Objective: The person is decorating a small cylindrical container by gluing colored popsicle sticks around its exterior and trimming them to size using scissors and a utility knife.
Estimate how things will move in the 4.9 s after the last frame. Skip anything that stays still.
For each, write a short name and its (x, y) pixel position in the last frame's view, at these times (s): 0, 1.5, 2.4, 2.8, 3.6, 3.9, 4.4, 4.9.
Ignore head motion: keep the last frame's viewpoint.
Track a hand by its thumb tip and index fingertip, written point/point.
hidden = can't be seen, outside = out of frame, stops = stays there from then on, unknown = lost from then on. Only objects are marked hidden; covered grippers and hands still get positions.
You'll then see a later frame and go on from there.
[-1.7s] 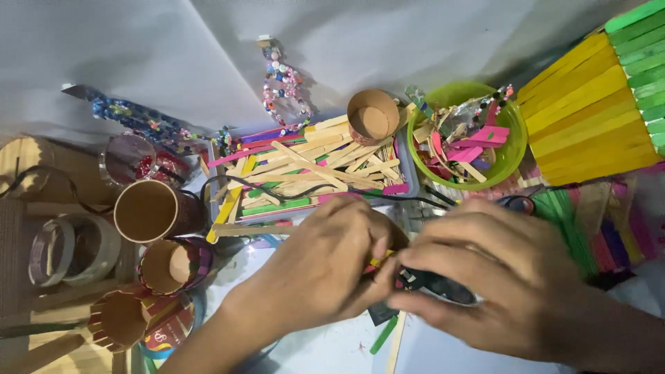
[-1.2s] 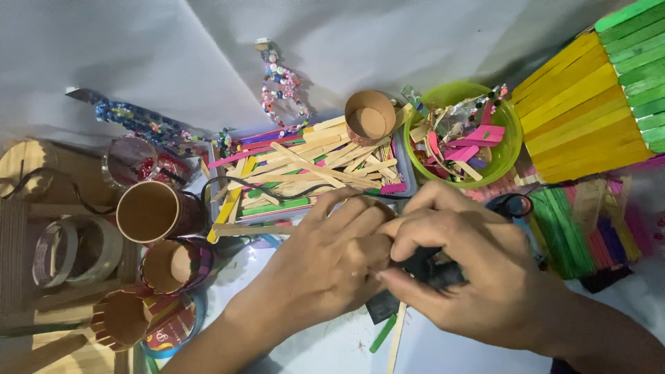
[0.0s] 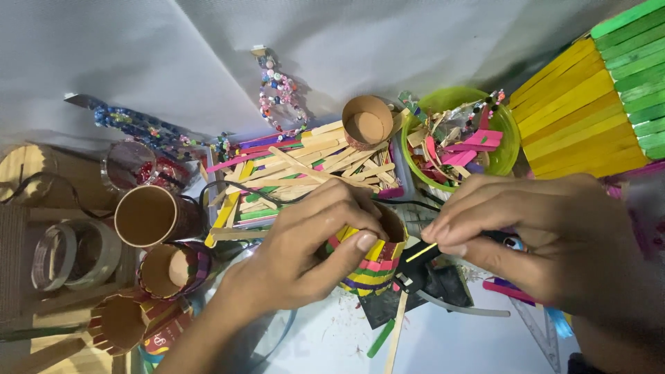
cup covered in colored popsicle sticks: (370, 252) (381, 266) (386, 261) (387, 259) (391, 258) (391, 259) (393, 250) (396, 246)
short yellow popsicle stick piece: (421, 252) (410, 265) (408, 257) (407, 255) (409, 255) (413, 255) stops
left hand: (368, 234)/(381, 233) (382, 248)/(396, 245) (384, 248)/(398, 245) (385, 245)/(397, 246) (384, 251)/(390, 249) (388, 257)/(389, 246) (406, 275)/(391, 262) (407, 276)/(401, 259)
right hand: (440, 247)/(437, 242) (421, 256)/(421, 226) (413, 252)/(420, 220) (414, 250)/(421, 217) (432, 259)/(423, 207) (411, 272)/(423, 260) (412, 277)/(411, 263) (417, 269)/(420, 259)

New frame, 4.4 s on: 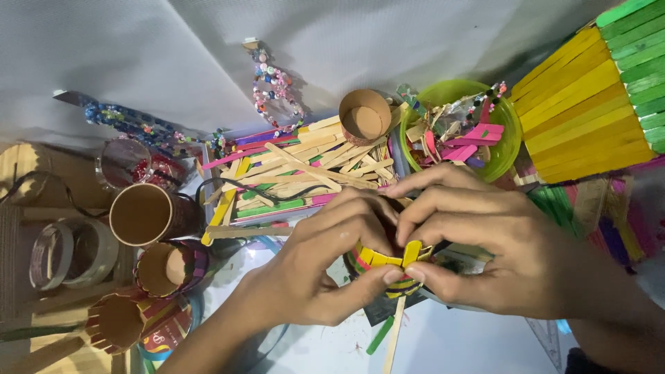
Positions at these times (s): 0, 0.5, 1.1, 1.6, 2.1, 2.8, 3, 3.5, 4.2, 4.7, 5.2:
cup covered in colored popsicle sticks: (389, 249) (392, 245) (389, 243) (387, 250) (383, 220) (389, 223) (387, 221) (386, 220) (376, 219) (366, 229) (371, 233)
short yellow popsicle stick piece: (410, 255) (413, 255) (410, 252) (409, 256) (414, 235) (428, 243) (428, 236) (421, 235) (398, 222) (380, 229) (374, 242)
left hand: (402, 276)/(387, 261) (402, 276)/(397, 258) (400, 267)/(381, 256) (395, 269)/(382, 259) (399, 259)/(377, 186) (403, 284)/(378, 189) (401, 280)/(377, 189) (401, 259)/(388, 193) (381, 239)/(383, 179) (378, 247)/(375, 198) (394, 285)/(380, 199)
right hand: (408, 276)/(408, 262) (414, 268)/(417, 257) (412, 263)/(410, 254) (416, 279)/(416, 257) (410, 251)/(407, 236) (416, 269)/(412, 246) (411, 259)/(404, 236) (540, 167)/(506, 174) (587, 182)/(527, 195) (496, 241)/(503, 241) (451, 247)/(475, 146)

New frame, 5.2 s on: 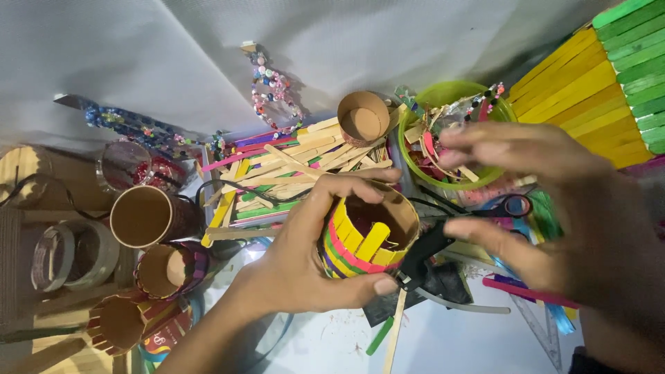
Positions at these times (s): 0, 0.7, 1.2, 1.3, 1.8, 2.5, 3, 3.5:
cup covered in colored popsicle sticks: (369, 233) (380, 220) (378, 219) (377, 218) (381, 220) (379, 229) (375, 234) (367, 222)
short yellow popsicle stick piece: (372, 242) (411, 260) (414, 264) (413, 262) (419, 261) (411, 275) (410, 265) (394, 238)
left hand: (392, 284)/(378, 200) (402, 268)/(376, 176) (410, 283)/(368, 173) (406, 287)/(365, 173) (405, 270)/(370, 176) (393, 254)/(382, 205) (389, 233)/(399, 226) (389, 259)/(377, 176)
right hand: (449, 246)/(472, 147) (387, 271)/(398, 257) (422, 278)/(418, 260) (423, 276)/(420, 264) (444, 269)/(438, 262) (485, 162)/(466, 123) (481, 171)/(457, 163) (519, 244)/(491, 206)

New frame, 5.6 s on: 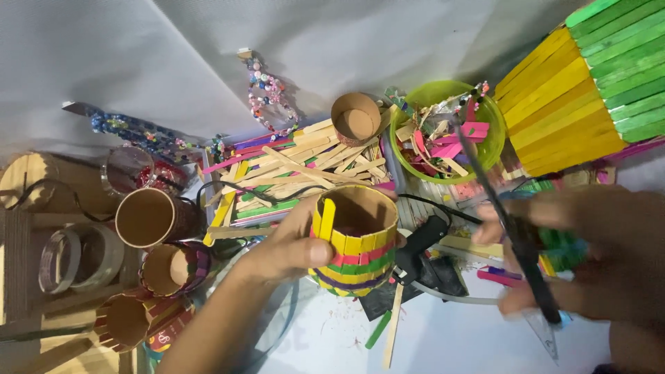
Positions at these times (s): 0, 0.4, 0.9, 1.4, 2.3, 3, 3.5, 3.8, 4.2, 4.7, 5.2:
cup covered in colored popsicle sticks: (353, 239) (354, 220) (366, 220) (376, 218) (377, 225) (375, 221) (379, 225) (375, 223) (368, 214) (360, 201) (364, 222)
short yellow popsicle stick piece: (326, 220) (348, 221) (393, 254) (404, 257) (406, 267) (406, 265) (409, 268) (406, 266) (407, 233) hidden hidden
black-handled scissors: (509, 229) (506, 230) (437, 254) (433, 256) (432, 265) (431, 262) (429, 259) (429, 261) (430, 248) (525, 199) (500, 241)
left hand: (331, 256)/(391, 206) (351, 240)/(370, 163) (385, 263)/(369, 158) (389, 261)/(367, 160) (388, 265)/(363, 171) (384, 265)/(355, 171) (388, 264)/(364, 176) (386, 264)/(358, 173) (383, 253)/(343, 168) (382, 237)/(356, 162) (385, 273)/(349, 206)
right hand: (509, 312)/(481, 231) (515, 314)/(501, 235) (465, 316)/(447, 232) (462, 295)/(441, 228) (484, 309)/(441, 234) (488, 298)/(443, 233) (459, 296)/(441, 229) (486, 302)/(444, 235) (486, 284)/(447, 229) (533, 274)/(531, 198) (540, 266)/(508, 233)

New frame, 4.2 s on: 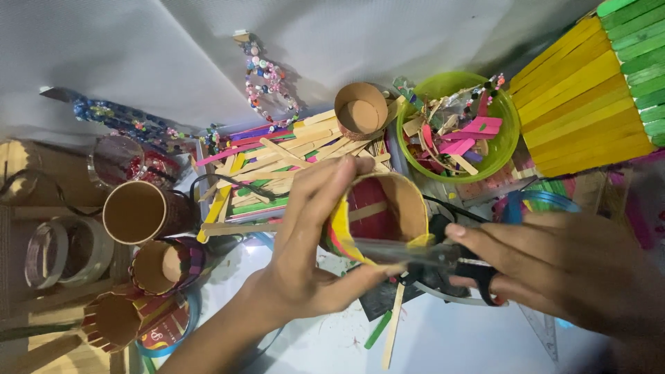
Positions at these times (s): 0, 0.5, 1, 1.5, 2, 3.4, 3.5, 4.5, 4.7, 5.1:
cup covered in colored popsicle sticks: (376, 220) (366, 204) (370, 226) (377, 228) (369, 209) (369, 237) (372, 241) (399, 233) (399, 238) (397, 232)
black-handled scissors: (442, 257) (545, 203) (508, 242) (487, 225) stops
cream utility knife: (484, 256) (484, 256) (484, 256) (484, 256) (484, 256) (596, 244) (570, 216) (467, 265) (472, 250) (481, 244)
left hand: (391, 262)/(350, 169) (389, 244)/(362, 162) (392, 281)/(354, 208) (384, 273)/(357, 233) (385, 246)/(373, 240) (375, 275)/(364, 258) (379, 279)/(371, 260) (422, 297)/(414, 258) (416, 302)/(413, 215) (411, 285)/(396, 175)
right hand: (491, 286)/(453, 230) (541, 277)/(540, 197) (545, 267)/(513, 232) (472, 268)/(469, 263) (438, 295)/(423, 282) (563, 267)/(547, 249) (531, 256)/(514, 223) (430, 270)/(423, 241) (436, 270)/(435, 255) (444, 258)/(440, 252)

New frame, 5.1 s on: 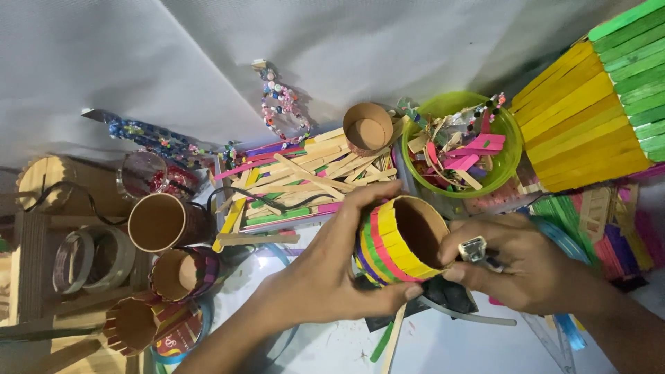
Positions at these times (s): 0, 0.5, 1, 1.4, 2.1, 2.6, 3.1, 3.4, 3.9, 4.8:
cup covered in colored popsicle sticks: (400, 242) (404, 246) (388, 222) (374, 226) (356, 249) (354, 260) (348, 263) (349, 228) (361, 226) (370, 265)
cream utility knife: (478, 252) (475, 242) (522, 169) (514, 203) (473, 270) (464, 269) (473, 279) (504, 242) (493, 211) (488, 261)
left hand: (412, 292)/(398, 187) (411, 293)/(394, 202) (402, 266)/(384, 169) (405, 275)/(377, 178) (389, 271)/(348, 202) (365, 237)/(341, 219) (350, 239)/(333, 222) (393, 255)/(332, 181) (392, 262)/(353, 182) (408, 284)/(378, 216)
right hand: (447, 268)/(443, 263) (452, 267)/(448, 251) (501, 215)/(475, 198) (507, 220)/(478, 216) (499, 292)/(452, 274) outside/(452, 277) (528, 339)/(468, 291) (509, 257)/(492, 220) (501, 233)/(475, 188) (521, 295)/(465, 281)

